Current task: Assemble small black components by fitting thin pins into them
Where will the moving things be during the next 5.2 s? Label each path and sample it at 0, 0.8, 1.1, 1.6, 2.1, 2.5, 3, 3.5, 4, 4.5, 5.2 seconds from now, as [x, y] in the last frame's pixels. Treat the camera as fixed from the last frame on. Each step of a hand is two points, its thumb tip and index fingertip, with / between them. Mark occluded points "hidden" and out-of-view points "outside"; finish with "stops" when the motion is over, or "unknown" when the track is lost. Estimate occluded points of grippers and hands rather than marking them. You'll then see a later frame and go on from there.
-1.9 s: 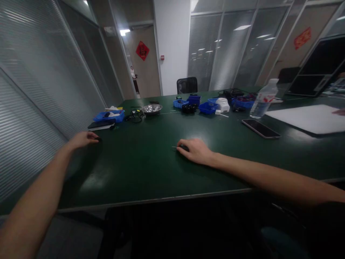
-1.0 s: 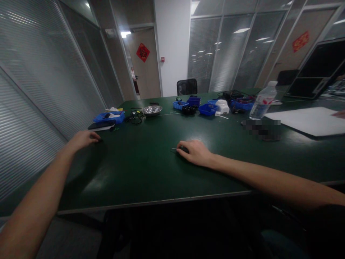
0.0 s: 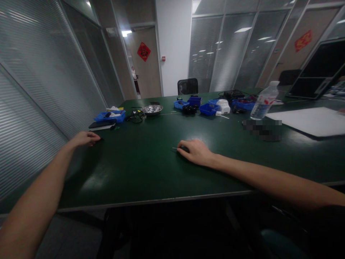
small black plastic component: [100, 140] [100, 139] [100, 139] [102, 138] [106, 135] [106, 135] [146, 143] [168, 155] stops
left hand: [102, 140]/[100, 139] [103, 139]/[101, 139] [102, 140]/[101, 139] [106, 136]/[101, 138] [106, 136]/[108, 135] [106, 136]/[106, 136] [146, 144]/[145, 144] [170, 159]/[168, 153] [168, 156]/[170, 149] stops

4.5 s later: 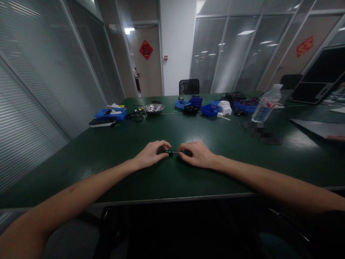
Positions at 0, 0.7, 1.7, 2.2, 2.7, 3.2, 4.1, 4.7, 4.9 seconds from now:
small black plastic component: [169, 153] [169, 153] [170, 157] [172, 158] [171, 159] [171, 158] [171, 158] [166, 153] [153, 145]
left hand: [169, 155]/[172, 149] [169, 154]/[172, 149] [171, 160]/[174, 151] [173, 163]/[178, 151] [173, 162]/[174, 143] [169, 161]/[166, 142] [171, 162]/[172, 146] [167, 155]/[169, 153] [153, 147]/[155, 144]
right hand: [181, 155]/[179, 154] [180, 156]/[177, 152] [179, 162]/[176, 158] [180, 159]/[176, 154] [182, 149]/[182, 147] stops

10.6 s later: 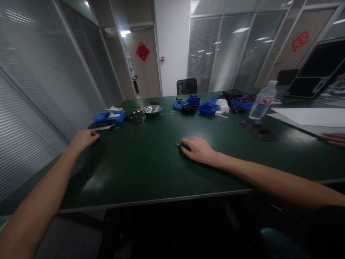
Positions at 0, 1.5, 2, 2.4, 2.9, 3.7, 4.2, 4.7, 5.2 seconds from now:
small dark-handled screwdriver: [184, 147] [184, 147] [181, 146] [182, 150] [181, 152] [178, 154] [178, 155] [180, 150] [181, 150]
small black plastic component: [98, 136] [111, 136] [171, 154] [165, 151] [166, 151] [168, 154] [171, 156] stops
left hand: [100, 138]/[97, 137] [114, 138]/[112, 135] [173, 158]/[173, 151] [165, 154]/[168, 148] [165, 154]/[167, 151] [167, 154]/[170, 153] [170, 159]/[173, 153] [169, 159]/[173, 140] [169, 157]/[172, 153]
right hand: [182, 149]/[180, 145] [182, 149]/[180, 145] [178, 149]/[176, 144] [178, 152]/[175, 149] [178, 155]/[173, 151] [180, 157]/[173, 153] [179, 158]/[172, 152] [180, 152]/[177, 148] [180, 152]/[177, 148]

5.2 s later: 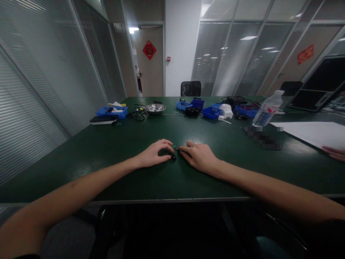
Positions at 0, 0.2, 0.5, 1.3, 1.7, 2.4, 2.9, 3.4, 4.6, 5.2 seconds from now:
small black plastic component: [172, 157] [173, 154] [174, 148] [114, 134] [103, 135] [102, 134] [103, 135] [104, 135] [170, 150] [170, 150]
left hand: [171, 158]/[174, 154] [172, 157]/[173, 154] [178, 152]/[176, 146] [116, 138]/[115, 134] [101, 138]/[104, 134] [102, 135]/[102, 134] [103, 135]/[103, 134] [104, 133]/[103, 134] [170, 153]/[173, 144] [169, 150]/[173, 142]

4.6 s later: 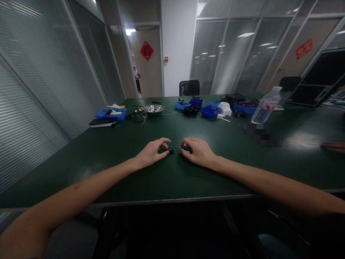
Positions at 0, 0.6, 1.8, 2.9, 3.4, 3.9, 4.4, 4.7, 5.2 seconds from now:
small dark-handled screwdriver: [185, 148] [183, 152] [185, 146] [183, 140] [183, 142] stops
small black plastic component: [169, 150] [169, 150] [171, 151] [154, 143] [109, 136] [107, 137] stops
left hand: [169, 153]/[172, 144] [168, 150]/[172, 142] [170, 153]/[174, 143] [151, 145]/[155, 143] [108, 139]/[109, 136] [109, 138]/[103, 138] [108, 138]/[104, 136] [105, 140]/[103, 136] [104, 139]/[104, 135]
right hand: [182, 150]/[182, 147] [180, 154]/[179, 150] [182, 149]/[181, 145] [183, 142]/[183, 134] [182, 145]/[181, 138] stops

